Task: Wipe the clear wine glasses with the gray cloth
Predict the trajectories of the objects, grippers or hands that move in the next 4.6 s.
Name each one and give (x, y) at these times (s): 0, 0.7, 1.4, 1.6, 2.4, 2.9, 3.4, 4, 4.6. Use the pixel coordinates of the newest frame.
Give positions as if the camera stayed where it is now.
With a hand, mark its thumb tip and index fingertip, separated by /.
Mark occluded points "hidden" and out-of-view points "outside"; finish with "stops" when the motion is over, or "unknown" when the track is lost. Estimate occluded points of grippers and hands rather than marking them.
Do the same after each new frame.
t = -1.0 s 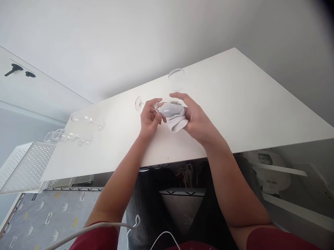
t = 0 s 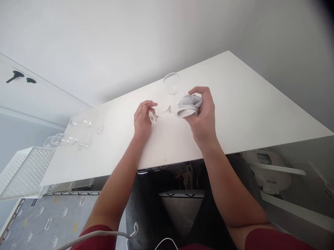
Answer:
gray cloth: (189, 106) (200, 98) (164, 132) (164, 115) (168, 99) (166, 109) (163, 111) (157, 119) (146, 133)
clear wine glass: (170, 110) (159, 114) (163, 117) (164, 118) (160, 118) (164, 118) (160, 98) (145, 115) (142, 117)
left hand: (148, 106)/(156, 107) (163, 129)/(163, 132) unknown
right hand: (177, 111)/(188, 95) (201, 97)/(202, 104) (162, 153)/(151, 119) (154, 126)/(159, 103) (157, 123)/(154, 97) (159, 109)/(161, 98) (157, 118)/(159, 113) (161, 126)/(159, 124) (143, 132)/(144, 134)

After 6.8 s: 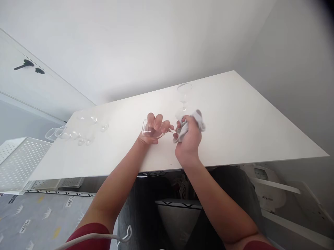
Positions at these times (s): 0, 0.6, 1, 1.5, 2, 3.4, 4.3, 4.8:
gray cloth: (191, 123) (166, 156) (164, 156) (165, 157) (164, 157) (169, 154) (198, 121) (164, 124)
clear wine glass: (156, 129) (154, 111) (157, 109) (155, 107) (163, 101) stops
clear wine glass: (98, 122) (98, 122) (98, 122) (98, 122) (98, 122) (91, 121) (148, 129) (141, 126)
left hand: (152, 125)/(156, 116) (163, 112)/(149, 102) (168, 113)/(156, 101) (165, 117)/(158, 111) (170, 119)/(166, 113) (84, 122)/(90, 117) (156, 127)/(155, 118) (150, 126)/(148, 117)
right hand: (179, 117)/(179, 122) (171, 157)/(174, 158) (167, 157)/(168, 158) (171, 158)/(170, 160) (169, 158)/(168, 160) (165, 136)/(176, 148) (220, 104)/(207, 119) (162, 125)/(162, 119)

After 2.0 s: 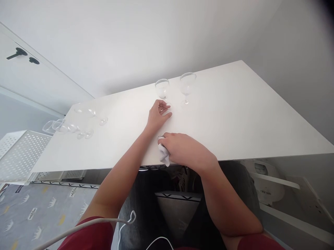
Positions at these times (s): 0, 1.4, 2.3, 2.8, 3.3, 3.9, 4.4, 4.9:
gray cloth: (164, 152) (169, 149) (201, 115) (164, 118) (160, 126) (164, 124) (165, 125) (165, 130)
clear wine glass: (96, 116) (88, 114) (142, 127) (130, 123) (126, 132) (132, 133) (135, 134) (140, 135)
left hand: (171, 113)/(166, 106) (82, 116)/(88, 110) (156, 121)/(155, 111) (150, 120)/(148, 111) (155, 128)/(157, 116) (162, 128)/(159, 115) (165, 129)/(157, 116) (166, 132)/(159, 121)
right hand: (170, 153)/(168, 155) (166, 130)/(177, 143) (226, 96)/(211, 113) (163, 119)/(162, 112) (165, 121)/(165, 103) (172, 117)/(168, 104) (172, 117)/(168, 111) (168, 134)/(157, 125)

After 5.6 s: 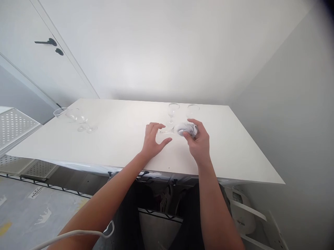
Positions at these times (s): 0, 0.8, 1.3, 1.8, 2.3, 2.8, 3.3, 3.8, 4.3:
gray cloth: (187, 129) (191, 133) (189, 145) (194, 149) (214, 131) (175, 122) (180, 129) (188, 123) (178, 135)
clear wine glass: (165, 131) (168, 127) (167, 127) (168, 128) (169, 128) (171, 131) (174, 133) (174, 132) (174, 136)
left hand: (172, 138)/(166, 129) (167, 134)/(162, 140) (166, 133)/(161, 140) (167, 134)/(162, 140) (167, 134)/(162, 140) (170, 140)/(167, 148) (171, 140)/(166, 149) stops
right hand: (184, 131)/(187, 122) (190, 131)/(202, 119) (184, 140)/(199, 119) (194, 143)/(191, 133) (228, 126)/(226, 129) (192, 126)/(188, 129) (194, 125)/(180, 125) (170, 135)/(166, 129) (193, 126)/(177, 124)

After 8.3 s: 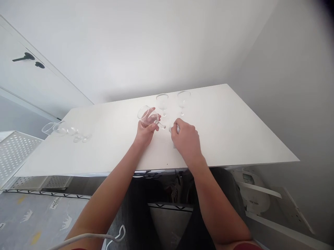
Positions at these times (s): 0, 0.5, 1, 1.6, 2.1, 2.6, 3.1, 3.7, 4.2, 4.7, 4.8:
gray cloth: (175, 129) hidden hidden (187, 159) (188, 159) (189, 158) hidden hidden (174, 162) (165, 154) (164, 153)
clear wine glass: (150, 118) (155, 120) (164, 118) (189, 117) stops
left hand: (156, 123)/(154, 109) (164, 125)/(160, 110) (167, 126)/(164, 109) (153, 113)/(157, 116) (157, 123)/(162, 123) (168, 127)/(168, 119) (168, 128)/(169, 120) (167, 128)/(168, 120) (141, 142)/(140, 136) (74, 145)/(79, 142) (71, 143)/(78, 139)
right hand: (177, 126)/(174, 132) (165, 142)/(158, 134) (169, 142)/(165, 136) (184, 139)/(182, 140) (184, 139)/(183, 141) (184, 138)/(183, 139) (181, 139)/(182, 139) (182, 140)/(181, 139) (174, 169)/(169, 161) (171, 156)/(172, 161) (170, 154)/(174, 160)

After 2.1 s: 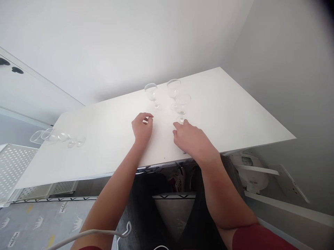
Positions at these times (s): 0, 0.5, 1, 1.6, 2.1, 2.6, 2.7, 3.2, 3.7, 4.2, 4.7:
gray cloth: (185, 151) (185, 150) hidden hidden (170, 156) (159, 150) (157, 148) (151, 138) (146, 128) (139, 137) (137, 142)
clear wine glass: (73, 140) (73, 140) (73, 140) (73, 140) (73, 140) (73, 140) (73, 140) (75, 133) (124, 136) (127, 136) (132, 138)
left hand: (150, 119)/(155, 118) (162, 121)/(161, 112) (162, 121)/(162, 114) (161, 122)/(161, 113) (136, 140)/(135, 133) (67, 151)/(73, 147) (64, 150)/(71, 145) (65, 135)/(79, 132) (130, 137)/(127, 130) (131, 142)/(131, 131) (125, 139)/(135, 135)
right hand: (179, 131)/(178, 134) (178, 130)/(178, 132) (176, 131)/(177, 132) (176, 132)/(176, 132) (171, 163)/(165, 156) (165, 151)/(166, 156) (163, 148)/(168, 155) (155, 135)/(149, 119) (149, 132)/(151, 131) (140, 132)/(142, 118) (140, 148)/(134, 130)

